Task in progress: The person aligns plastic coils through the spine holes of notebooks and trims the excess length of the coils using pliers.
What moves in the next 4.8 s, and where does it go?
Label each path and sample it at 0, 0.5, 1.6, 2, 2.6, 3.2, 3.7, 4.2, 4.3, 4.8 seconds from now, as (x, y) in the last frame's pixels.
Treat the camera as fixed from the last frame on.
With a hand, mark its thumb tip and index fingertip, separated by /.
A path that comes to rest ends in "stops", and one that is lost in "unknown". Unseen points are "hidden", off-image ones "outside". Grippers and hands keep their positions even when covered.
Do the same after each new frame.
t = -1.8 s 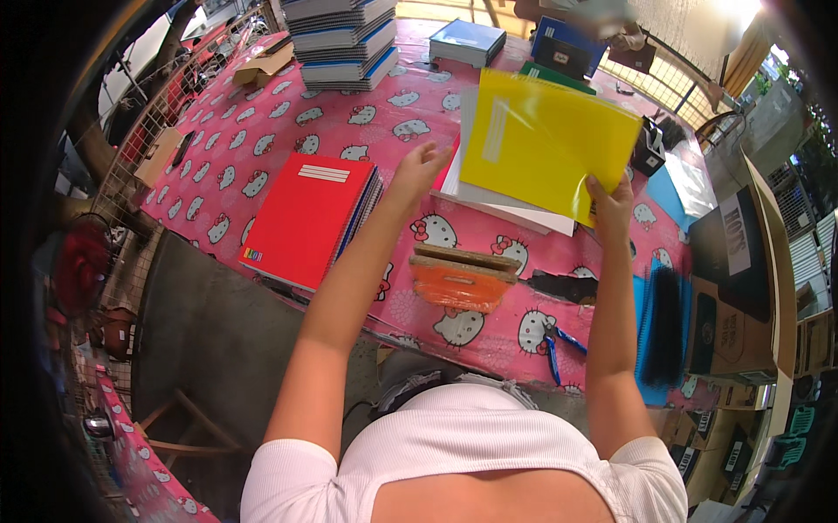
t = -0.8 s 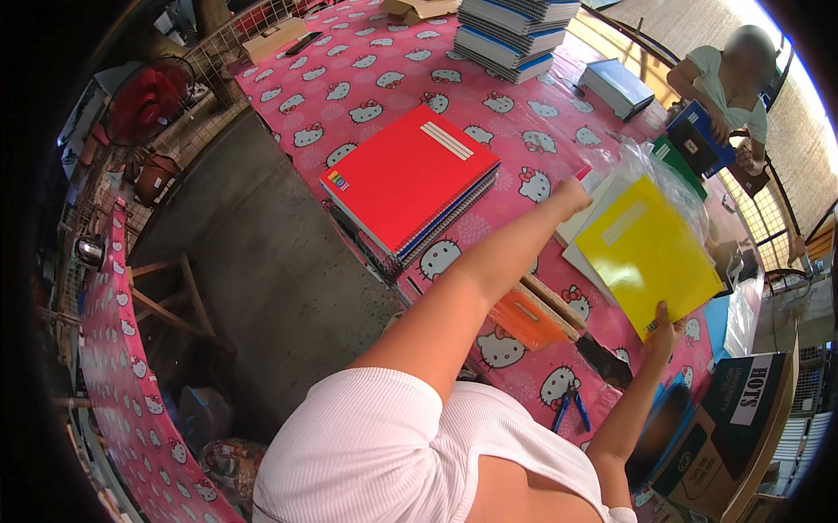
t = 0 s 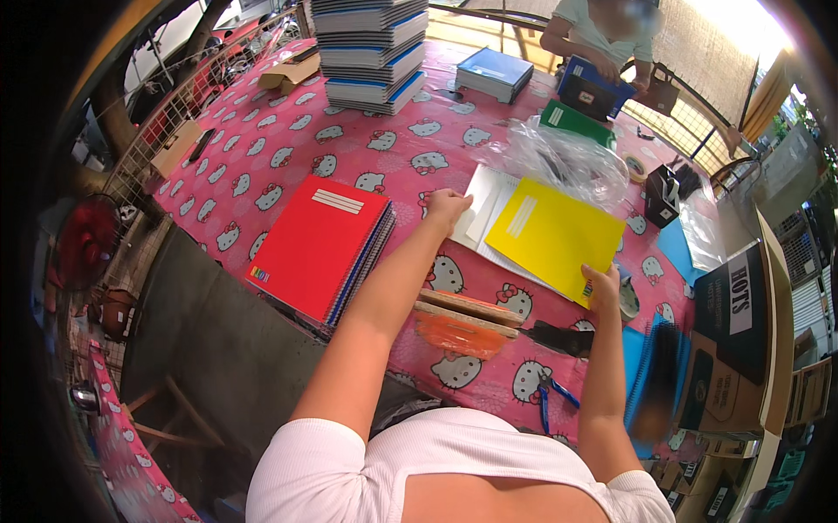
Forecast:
yellow notebook cover: (557, 239) (578, 192) (475, 285) (472, 305) (470, 302) (464, 326) (470, 314) (461, 307) stops
block of white punched pages: (491, 216) (481, 138) (498, 255) (470, 285) (453, 273) (405, 305) (426, 291) (426, 275) stops
black plastic spiral coil: hidden hidden hidden hidden hidden (595, 374) (548, 374) (554, 358) (564, 359) (565, 355)
left hand: (475, 197)/(464, 200) (505, 167)/(496, 144) (412, 262)/(394, 215) (510, 332)/(542, 289) (531, 337)/(537, 327) (484, 389)/(503, 383) (520, 367)/(529, 350) (525, 351)/(525, 336) (527, 350)/(526, 334) (531, 345)/(530, 333)
right hand: (584, 264)/(588, 251) (607, 236)/(620, 218) (534, 323)/(532, 312) (529, 348)/(532, 336) (614, 348)/(617, 333) (531, 397)/(528, 385) (542, 387)/(544, 372) (553, 361)/(557, 351) stops

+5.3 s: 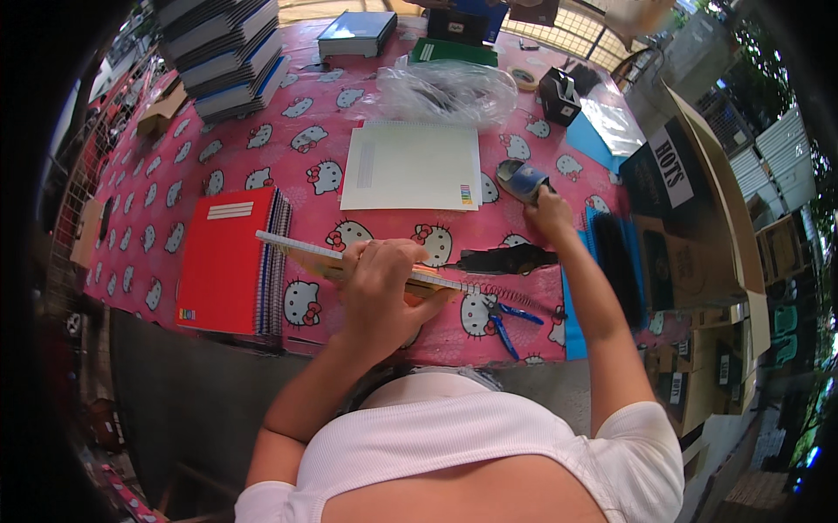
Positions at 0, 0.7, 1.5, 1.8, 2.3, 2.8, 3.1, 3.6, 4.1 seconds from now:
yellow notebook cover: (360, 271) (347, 265) (379, 271) (385, 266) (396, 266) (388, 256) (383, 265) (376, 260) (372, 254)
block of white punched pages: (334, 255) (331, 245) (378, 251) (378, 250) (393, 247) (381, 237) (380, 245) (378, 242) (373, 224)
black plastic spiral coil: (508, 295) (505, 290) (480, 278) (486, 278) (457, 265) (428, 249) (412, 252) (385, 243) (383, 226)
blue and gray slide sandal: (528, 186) (538, 242) (487, 204) (482, 204) (408, 206) (381, 198) (420, 152) (372, 176) (542, 195)
left hand: (445, 286)/(427, 249) (454, 285)/(430, 273) (393, 271)/(371, 250) (381, 265)/(352, 237) (360, 252)/(320, 223) (345, 247)/(304, 225) (335, 249)/(300, 216) (296, 234)/(277, 201) (290, 208)/(291, 198)
right hand: (527, 208)/(544, 193) (481, 253)/(476, 219) (455, 238)/(450, 209) (448, 241)/(429, 215) (415, 237)/(399, 202) (401, 225)/(385, 197) (384, 217)/(365, 188) (371, 209)/(347, 179) (523, 269)/(544, 243)

